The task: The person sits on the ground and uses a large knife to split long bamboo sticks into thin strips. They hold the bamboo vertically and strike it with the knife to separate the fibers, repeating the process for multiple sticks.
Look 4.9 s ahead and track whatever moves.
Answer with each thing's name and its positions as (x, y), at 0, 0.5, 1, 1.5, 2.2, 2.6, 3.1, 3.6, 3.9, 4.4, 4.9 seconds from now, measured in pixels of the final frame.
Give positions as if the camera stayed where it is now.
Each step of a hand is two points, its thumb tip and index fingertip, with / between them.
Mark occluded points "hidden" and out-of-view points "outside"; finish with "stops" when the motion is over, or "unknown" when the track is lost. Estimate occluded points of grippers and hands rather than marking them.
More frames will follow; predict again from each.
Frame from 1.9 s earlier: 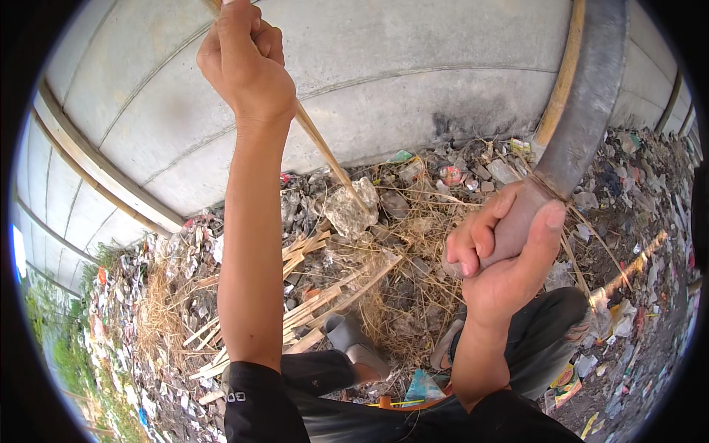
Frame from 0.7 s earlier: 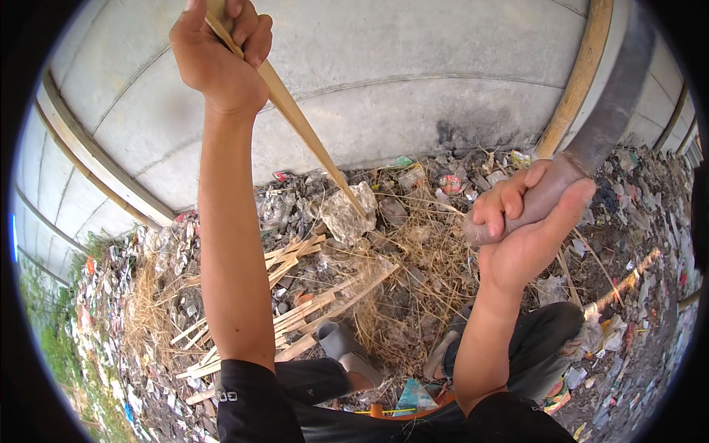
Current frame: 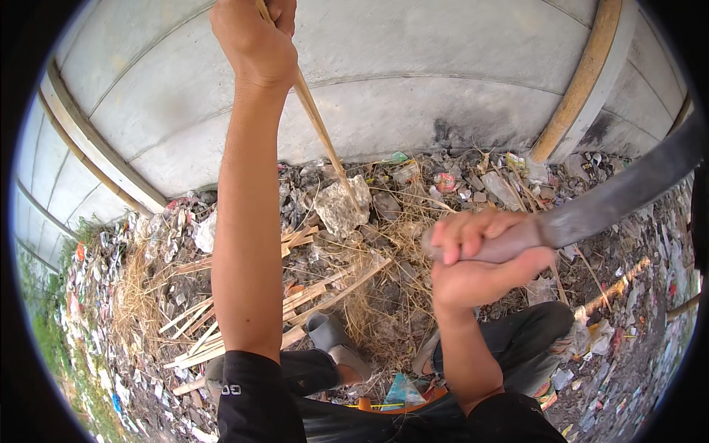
large machete knife: (598, 210) (627, 118) (506, 111) (447, 178) (585, 105) (415, 193) (376, 238) (595, 195) (465, 150) (425, 196) (388, 249)
long split bamboo stick: (307, 102) (334, 90) (316, 88) (306, 95) (338, 93) (336, 96) (362, 99) (337, 93) (322, 99) (335, 92) (346, 85)
left hand: outside outside outside outside/(268, 17) outside outside/(309, 5) outside outside outside/(291, 9) outside/(299, 11) outside/(321, 2)
right hand: (556, 261)/(492, 231) (624, 174)/(562, 162) (518, 160)/(476, 192) (454, 205)/(433, 235) (578, 153)/(527, 178) (416, 234)/(408, 263) (387, 263)/(390, 280) (551, 242)/(494, 216) (471, 185)/(446, 217) (431, 227)/(416, 255) (385, 270)/(382, 293)

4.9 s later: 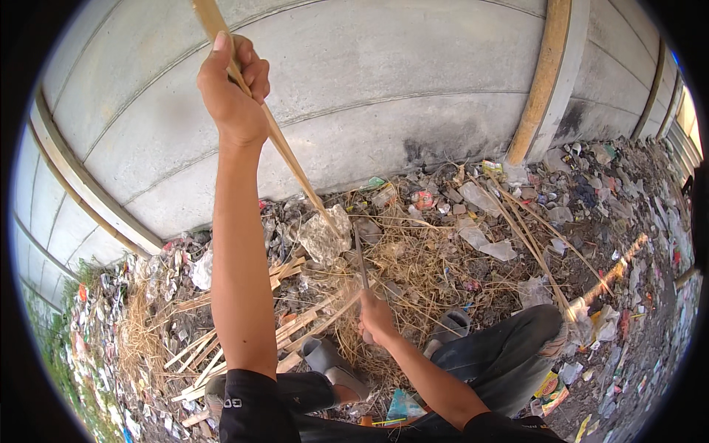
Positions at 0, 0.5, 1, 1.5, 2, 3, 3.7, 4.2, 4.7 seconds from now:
large machete knife: (362, 271) (409, 185) (344, 176) (318, 236) (344, 258) (355, 287) (362, 279) (337, 212) (376, 167)
long split bamboo stick: (276, 135) (255, 138) (232, 161) (235, 157) (222, 167) (237, 151) (202, 171) (221, 167) (252, 176)
left hand: (228, 41)/(246, 67) (195, 54)/(216, 75) (162, 95)/(181, 112) (160, 95)/(189, 102) (134, 121)/(163, 125) (148, 85)/(179, 93) (117, 124)/(148, 126) (133, 95)/(166, 103) (170, 61)/(197, 85)
right hand: (362, 291)/(362, 313) (365, 272)/(348, 278) (342, 259)/(337, 273) (322, 269)/(328, 294) (348, 278)/(358, 302) (352, 297)/(353, 312) (374, 294)/(393, 308) (344, 272)/(339, 293) (394, 207)/(375, 245)

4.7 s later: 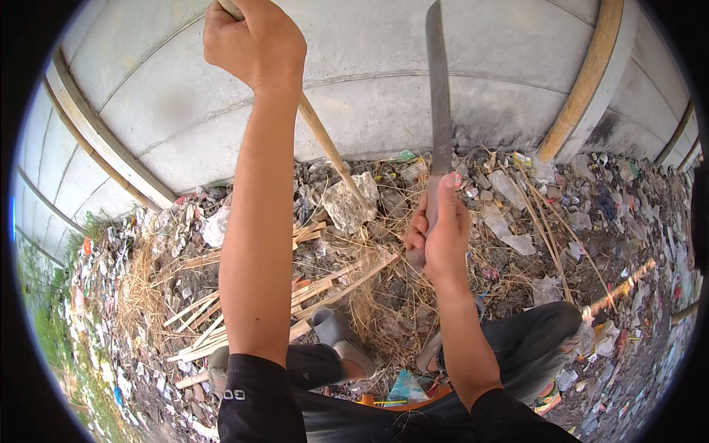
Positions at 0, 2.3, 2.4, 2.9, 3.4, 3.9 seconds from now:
large machete knife: (441, 133) (383, 228) (416, 154) (385, 246) (355, 217) (387, 261)
long split bamboo stick: (310, 117) (343, 112) (347, 114) (318, 93) (301, 97) (276, 100)
left hand: outside/(259, 9) outside outside/(306, 0) outside/(271, 4) outside/(255, 10) (205, 14)/(211, 39)
right hand: (456, 177)/(426, 215) (395, 255)/(386, 282) (417, 219)/(399, 249) (384, 265)/(382, 285) (360, 257)/(359, 274) (385, 276)/(392, 296)

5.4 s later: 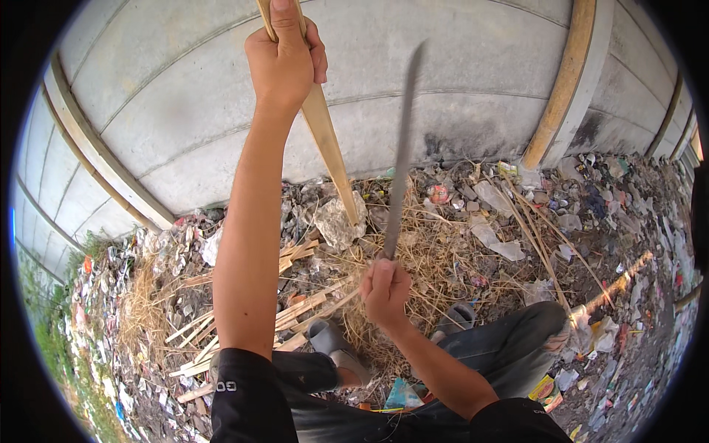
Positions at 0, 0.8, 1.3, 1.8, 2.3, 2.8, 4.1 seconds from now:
large machete knife: (399, 188) (373, 168) (408, 137) (363, 249) (362, 253) (342, 202) (371, 276)
long split bamboo stick: (318, 120) (303, 113) (282, 114) (288, 119) (299, 116) (285, 113) (249, 136)
left hand: outside/(303, 42) outside/(285, 38) (221, 7)/(259, 37) (223, 9)/(262, 39) outside/(266, 32) (219, 10)/(252, 31) (167, 61)/(207, 86)
right hand: (391, 263)/(379, 278) (374, 243)/(362, 266) (388, 202)/(371, 230) (367, 268)/(368, 289) (368, 266)/(368, 285) (347, 253)/(347, 265) (370, 287)/(364, 309)

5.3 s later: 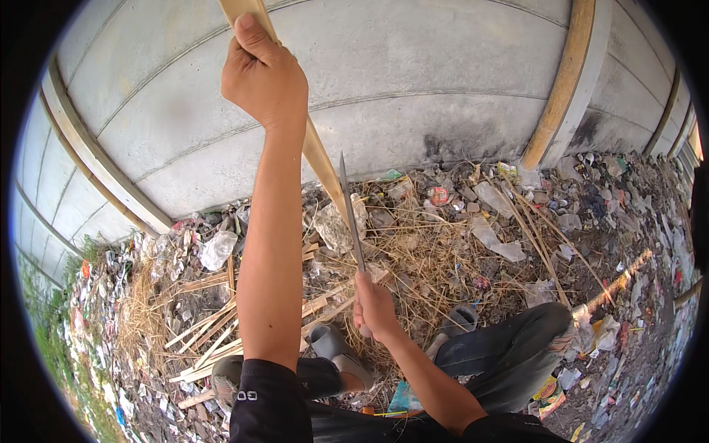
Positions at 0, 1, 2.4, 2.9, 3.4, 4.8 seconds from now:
large machete knife: (354, 235) (367, 168) (364, 268) (379, 239) (371, 194) (418, 156)
long split bamboo stick: (311, 144) (296, 137) (277, 144) (259, 148) (304, 134) (308, 145)
left hand: (240, 16)/(276, 54) (208, 31)/(249, 61) (170, 63)/(212, 79) (144, 83)/(197, 81) (223, 24)/(272, 49) (234, 16)/(277, 54)
right hand: (375, 275)/(367, 294) (362, 233)/(357, 258) (357, 281)/(355, 294) (378, 261)/(375, 283) (383, 226)/(377, 260) (414, 213)/(391, 244)

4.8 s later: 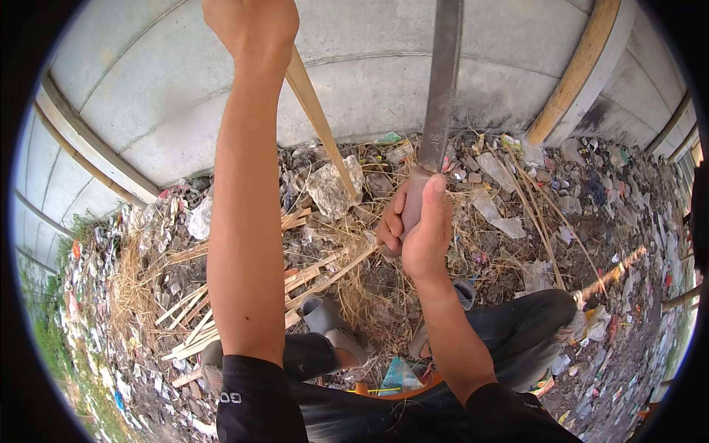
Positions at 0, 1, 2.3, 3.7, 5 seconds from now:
large machete knife: (438, 116) (364, 220) (367, 228) (406, 109) (388, 227)
long split bamboo stick: (305, 94) (273, 85) (268, 95) (246, 89) (272, 84)
left hand: outside outside/(231, 2) outside/(213, 11) (136, 26)/(192, 33) (162, 6)/(247, 18)
right hand: (431, 183)/(400, 217) (368, 246)/(368, 270) (366, 242)/(367, 268) (412, 196)/(392, 227) (391, 253)/(387, 277)

